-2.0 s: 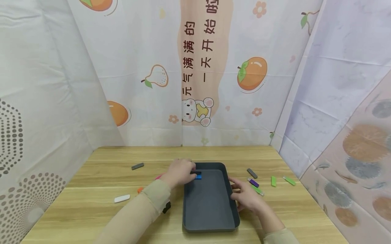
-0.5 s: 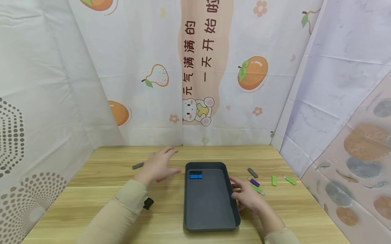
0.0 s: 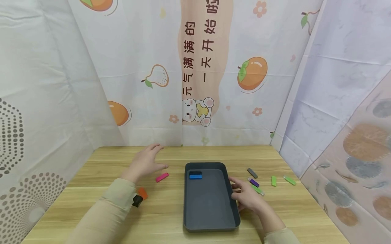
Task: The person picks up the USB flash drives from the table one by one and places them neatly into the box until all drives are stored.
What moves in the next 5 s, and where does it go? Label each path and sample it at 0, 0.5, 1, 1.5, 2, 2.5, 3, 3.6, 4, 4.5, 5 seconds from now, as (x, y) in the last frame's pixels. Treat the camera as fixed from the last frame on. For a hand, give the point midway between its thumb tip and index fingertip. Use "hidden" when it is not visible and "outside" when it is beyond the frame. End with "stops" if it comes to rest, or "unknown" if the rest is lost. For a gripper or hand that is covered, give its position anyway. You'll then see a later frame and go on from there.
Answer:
left hand: (164, 157) (151, 154) (143, 154) (139, 157) (138, 163) (137, 169) (136, 172) (134, 173) stops

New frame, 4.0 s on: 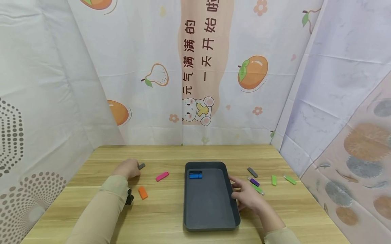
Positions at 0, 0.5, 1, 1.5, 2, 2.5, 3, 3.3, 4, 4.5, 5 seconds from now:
gray USB flash drive: (141, 167) (141, 167) (140, 167) (140, 167) (144, 158) (151, 148) (161, 146) (165, 147) (181, 154) (188, 160) (193, 166)
left hand: (133, 175) (132, 174) (131, 173) (132, 174) (139, 166) (145, 155) (155, 151) (161, 152) (176, 158) (182, 164) (187, 169)

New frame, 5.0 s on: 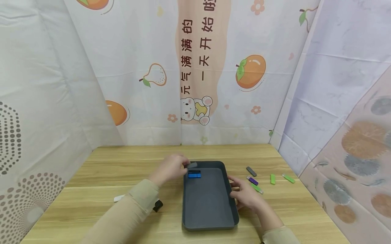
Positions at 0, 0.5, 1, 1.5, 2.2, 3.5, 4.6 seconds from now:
gray USB flash drive: (191, 165) (194, 169) (195, 174) (195, 176) stops
left hand: (186, 169) (188, 173) (189, 177) (189, 179) (189, 181) (188, 181) (187, 173)

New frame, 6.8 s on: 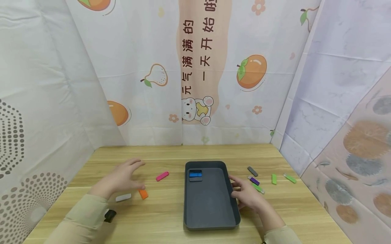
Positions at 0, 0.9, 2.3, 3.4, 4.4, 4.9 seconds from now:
white USB flash drive: (123, 197) (123, 197) (124, 197) (127, 196) (134, 187) (141, 182)
left hand: (142, 176) (124, 190) (114, 200) (118, 200) (126, 195) (135, 188)

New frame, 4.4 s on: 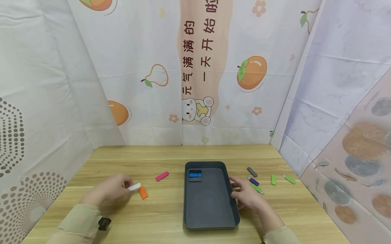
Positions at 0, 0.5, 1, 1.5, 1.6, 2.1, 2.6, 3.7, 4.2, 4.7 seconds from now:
white USB flash drive: (134, 187) (141, 181) (150, 177) (157, 172) (159, 170) (165, 168) (173, 169) (188, 168) (193, 172) (196, 176)
left hand: (126, 194) (135, 188) (145, 182) (153, 178) (154, 177) (161, 175) (169, 175) (184, 174) (188, 177) (191, 180)

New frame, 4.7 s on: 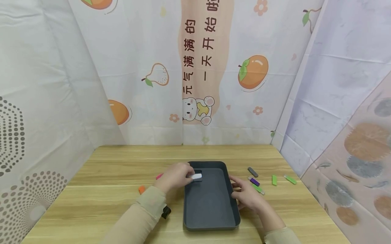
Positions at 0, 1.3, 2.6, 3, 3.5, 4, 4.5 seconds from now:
left hand: (191, 180) (190, 186) (190, 185) (191, 180) (190, 176) (182, 173) (171, 171)

